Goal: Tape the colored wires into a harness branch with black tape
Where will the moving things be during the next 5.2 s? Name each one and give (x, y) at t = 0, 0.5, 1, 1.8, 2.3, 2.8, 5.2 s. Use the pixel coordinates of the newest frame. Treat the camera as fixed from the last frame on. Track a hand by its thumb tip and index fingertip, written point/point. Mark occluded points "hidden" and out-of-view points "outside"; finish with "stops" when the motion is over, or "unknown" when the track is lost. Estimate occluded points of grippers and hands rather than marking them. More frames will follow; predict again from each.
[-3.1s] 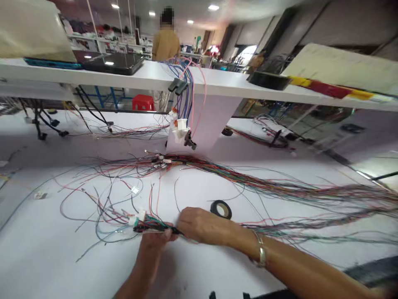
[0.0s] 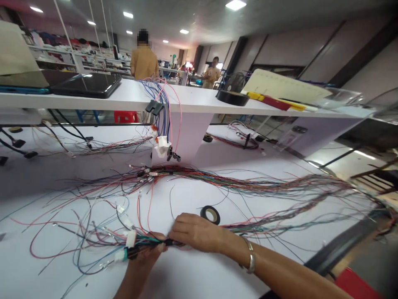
multicolored wire bundle with white connectors: (208, 236) (204, 238) (195, 242) (193, 242) (195, 243) (196, 244) (197, 228)
left hand: (157, 234)/(158, 227) (163, 239)/(163, 237) (162, 240)/(164, 239) (163, 241)/(164, 238) (166, 242)/(166, 240) (166, 242)/(165, 239) (161, 232)/(161, 239)
right hand: (175, 240)/(172, 239) (173, 242)/(176, 242) (173, 236)/(168, 239) (172, 240)/(178, 243) (173, 231)/(167, 236) (175, 241)/(178, 242) (174, 211)/(166, 213)

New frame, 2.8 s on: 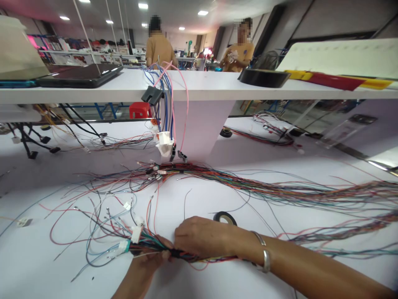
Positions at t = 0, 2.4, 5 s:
multicolored wire bundle with white connectors: (205, 255) (208, 236) (204, 231)
left hand: (169, 250)/(170, 245) (166, 237)/(166, 244) (160, 228)/(168, 240)
right hand: (181, 249)/(184, 250) (181, 216)/(172, 216) unknown

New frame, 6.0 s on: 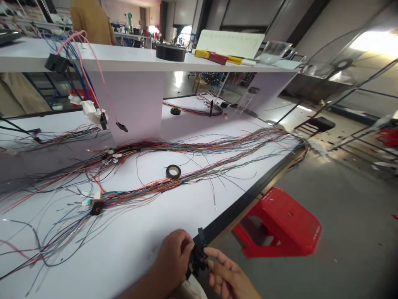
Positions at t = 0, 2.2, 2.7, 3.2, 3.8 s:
multicolored wire bundle with white connectors: (159, 188) (159, 188) (159, 188) (158, 189) (155, 171)
left hand: (190, 244)/(193, 251) (166, 237)/(171, 232) (166, 236)/(171, 233) (127, 203)/(133, 192) (125, 175)/(125, 180)

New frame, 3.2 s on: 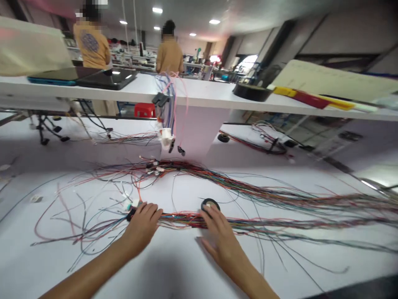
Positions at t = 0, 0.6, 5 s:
multicolored wire bundle with white connectors: (190, 220) (192, 197) (202, 183)
left hand: (156, 220)/(164, 210) (162, 189)/(159, 193) unknown

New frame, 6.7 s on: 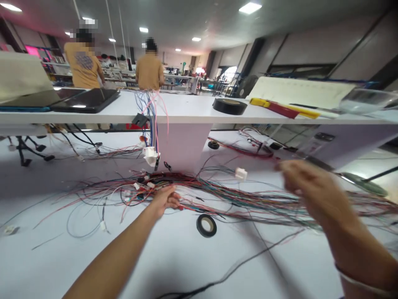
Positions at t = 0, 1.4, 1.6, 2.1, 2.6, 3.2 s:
multicolored wire bundle with white connectors: (196, 202) (203, 198) (209, 197) stops
thin red wire branch: (271, 166) hidden (268, 184) (250, 193) (222, 212) (216, 203)
left hand: (176, 185)/(178, 186) (174, 183)/(174, 182) (203, 192)/(206, 189) (221, 196)/(218, 203) (213, 194)/(211, 192) (203, 194)/(207, 197)

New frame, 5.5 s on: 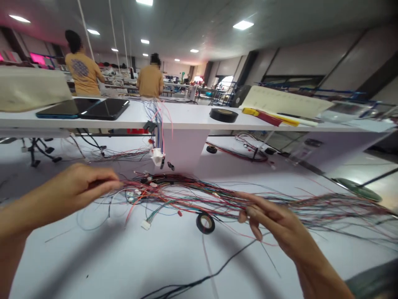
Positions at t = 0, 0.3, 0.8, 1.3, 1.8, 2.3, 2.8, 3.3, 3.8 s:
thin red wire branch: (199, 199) (125, 273) (117, 281) (134, 256) (139, 256) (133, 259) (142, 253) (135, 258) (121, 269)
left hand: (99, 186)/(103, 189) (31, 239)/(50, 235) (117, 273)/(127, 264) (112, 248)/(120, 239) (144, 252)/(144, 266) (135, 254)/(140, 261) (139, 253)/(142, 253) (129, 255)/(133, 260) (97, 257)/(107, 249)
right hand: (241, 211)/(227, 199) (167, 276)/(168, 293) (124, 279)/(120, 298) (149, 246)/(145, 258) (152, 245)/(148, 256) (149, 253)/(142, 265) (150, 251)/(149, 264) (146, 239)/(151, 244) (141, 223)/(144, 211)

